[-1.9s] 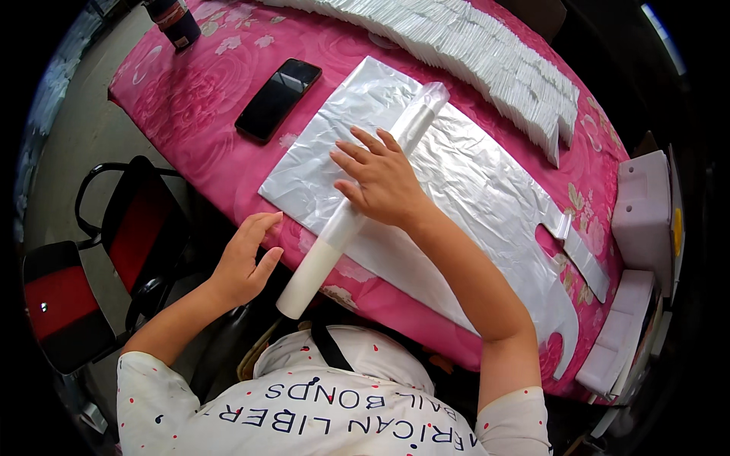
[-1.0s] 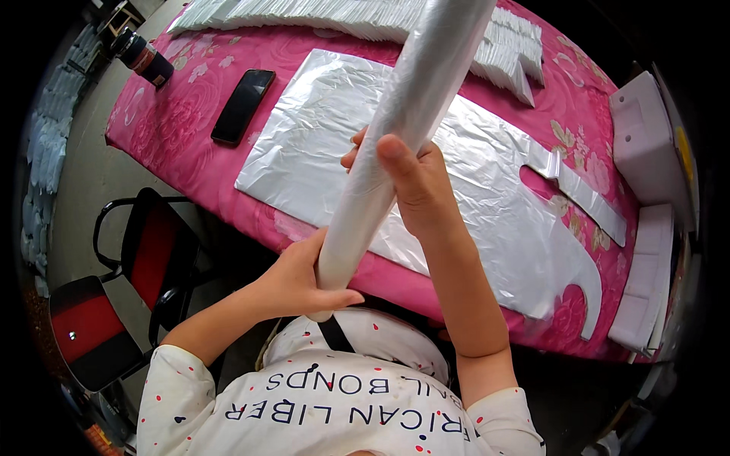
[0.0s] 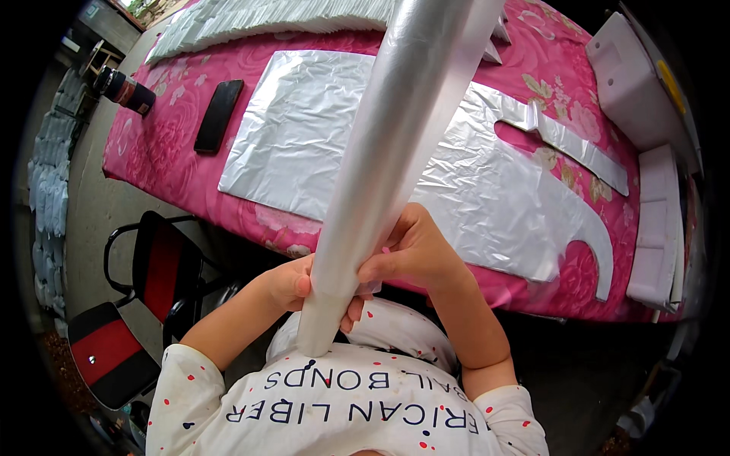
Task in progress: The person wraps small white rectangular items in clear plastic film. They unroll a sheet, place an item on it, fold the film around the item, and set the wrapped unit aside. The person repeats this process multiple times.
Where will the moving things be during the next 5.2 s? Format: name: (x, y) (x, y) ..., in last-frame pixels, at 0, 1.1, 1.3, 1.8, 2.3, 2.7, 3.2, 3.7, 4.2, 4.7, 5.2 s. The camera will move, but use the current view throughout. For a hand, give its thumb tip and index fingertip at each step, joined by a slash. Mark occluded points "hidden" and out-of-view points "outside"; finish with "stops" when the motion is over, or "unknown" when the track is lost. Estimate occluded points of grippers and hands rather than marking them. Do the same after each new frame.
white plastic tube: (376, 154) (360, 256) (358, 255) (360, 254) (384, 303) (407, 191) (408, 188) (515, 150) (406, 173) (426, 117) (420, 142)
thin translucent plastic apron: (390, 125) (394, 218) (397, 216) (403, 213) (487, 192) (436, 176) (432, 175) (426, 181) (421, 194) (416, 192) (415, 200)
left hand: (296, 283)/(365, 282) (333, 301)/(333, 296) (330, 297)/(334, 298) (330, 298)/(336, 293) (320, 308)/(335, 279) (395, 270)/(417, 229) (393, 302)/(418, 256) (389, 295)/(420, 257) (391, 284)/(421, 263) (375, 279)/(407, 259) (378, 258)/(403, 230)
right hand: (356, 273)/(348, 246) (368, 234)/(378, 219) (450, 151)/(459, 145) (466, 154)/(468, 161) (545, 133)/(543, 134) (465, 118)/(466, 122) (426, 211)/(425, 174) (525, 205)/(535, 174) (444, 195)/(428, 164) (452, 159)/(434, 128) (423, 242)/(410, 225)

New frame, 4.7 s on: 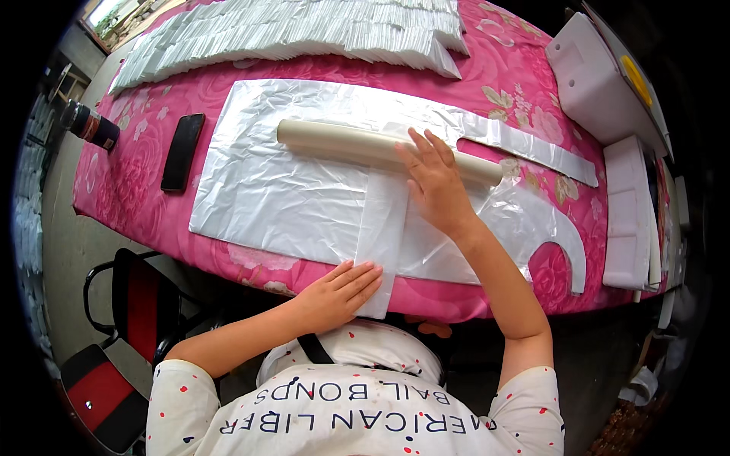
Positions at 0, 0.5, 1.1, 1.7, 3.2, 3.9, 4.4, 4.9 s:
thin translucent plastic apron: (383, 217) (383, 226) (391, 187) (388, 191) (390, 221) (382, 245) (382, 247) (378, 224)
left hand: (352, 305)/(382, 283) (353, 285)/(374, 256) (371, 231)/(371, 217) (383, 272)/(383, 222) (366, 264)/(385, 243) (359, 280)/(377, 262) (358, 278)/(375, 266) (365, 238)/(351, 200)
right hand: (417, 181)/(396, 153) (395, 265)/(381, 251) (396, 228)/(396, 230) (394, 218)/(400, 232) (408, 240)/(396, 229) (403, 266)/(391, 259) (402, 271)/(395, 264) (393, 231)/(400, 242)

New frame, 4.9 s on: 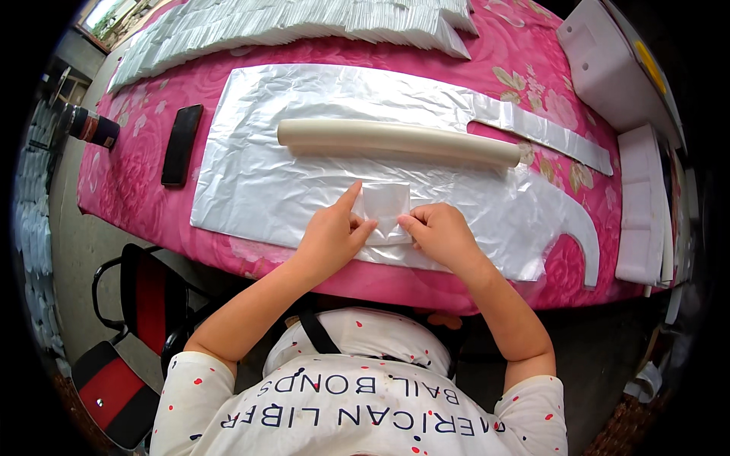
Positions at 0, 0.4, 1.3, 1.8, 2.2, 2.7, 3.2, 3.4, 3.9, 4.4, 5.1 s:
white plastic tube: (399, 139) (399, 139) (399, 139) (399, 139) (399, 139) (399, 139) (396, 140) (406, 163) (435, 212) (454, 224) (453, 223)
thin translucent plastic apron: (386, 212) (389, 211) (397, 219) (383, 204) (441, 126) (490, 58) stops
thin translucent plastic apron: (371, 168) (371, 168) (371, 168) (371, 168) (371, 168) (371, 168) (371, 168) (371, 168) (371, 168) (523, 198) (390, 188)
left hand: (372, 227)/(356, 187) (384, 227)/(385, 181) (412, 254)/(393, 183) (330, 299)/(340, 296) (317, 317)/(319, 311) (328, 299)/(332, 281) (328, 288)/(334, 271) (367, 260)/(371, 221) (436, 270)/(441, 230) (445, 280)/(457, 242) (272, 184)/(277, 181)
right hand: (402, 220)/(409, 231) (401, 221)/(408, 232) (407, 240)/(421, 241) (347, 218)/(352, 177) (309, 310)/(300, 289) (497, 69)/(494, 71) (454, 138)/(460, 111) (444, 207)/(449, 174) (532, 216)/(546, 193) (579, 224)/(583, 226) (431, 309)/(442, 289)

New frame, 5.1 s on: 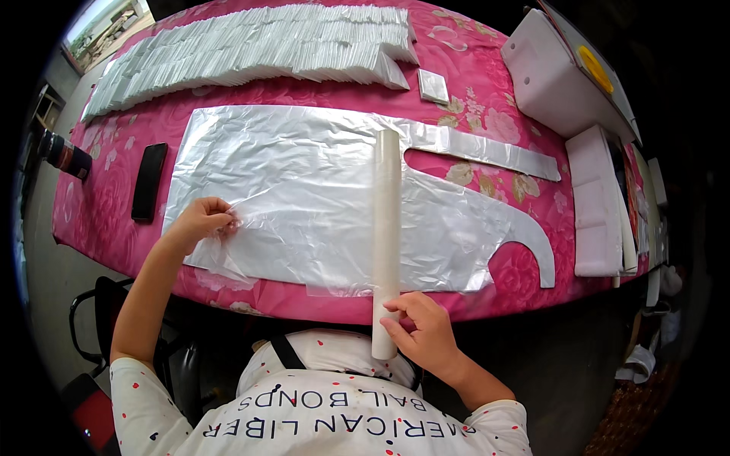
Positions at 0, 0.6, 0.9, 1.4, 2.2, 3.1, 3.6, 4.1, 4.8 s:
white plastic tube: (387, 244) (385, 247) (382, 247) (382, 247) (382, 247) (384, 247) (300, 235) (205, 209) (220, 200)
thin translucent plastic apron: (342, 217) (325, 200) (321, 200) (316, 196) (299, 186) (297, 192) (266, 197) (231, 178) (261, 147)
left hand: (231, 218)/(235, 215) (364, 239)/(371, 205) (368, 240)/(373, 206) (369, 241)/(374, 205) (374, 243)/(379, 204) (373, 178)/(378, 146) (270, 194)/(278, 163) (208, 301)/(185, 267) (236, 320)/(256, 290)
right hand: (381, 324)/(390, 305) (372, 332)/(386, 329) (381, 254)/(388, 266) (455, 120)/(446, 115) (215, 207)/(218, 193) (381, 281)/(381, 243) (260, 317)/(241, 281) (202, 248)/(188, 220) (203, 176)/(220, 155)

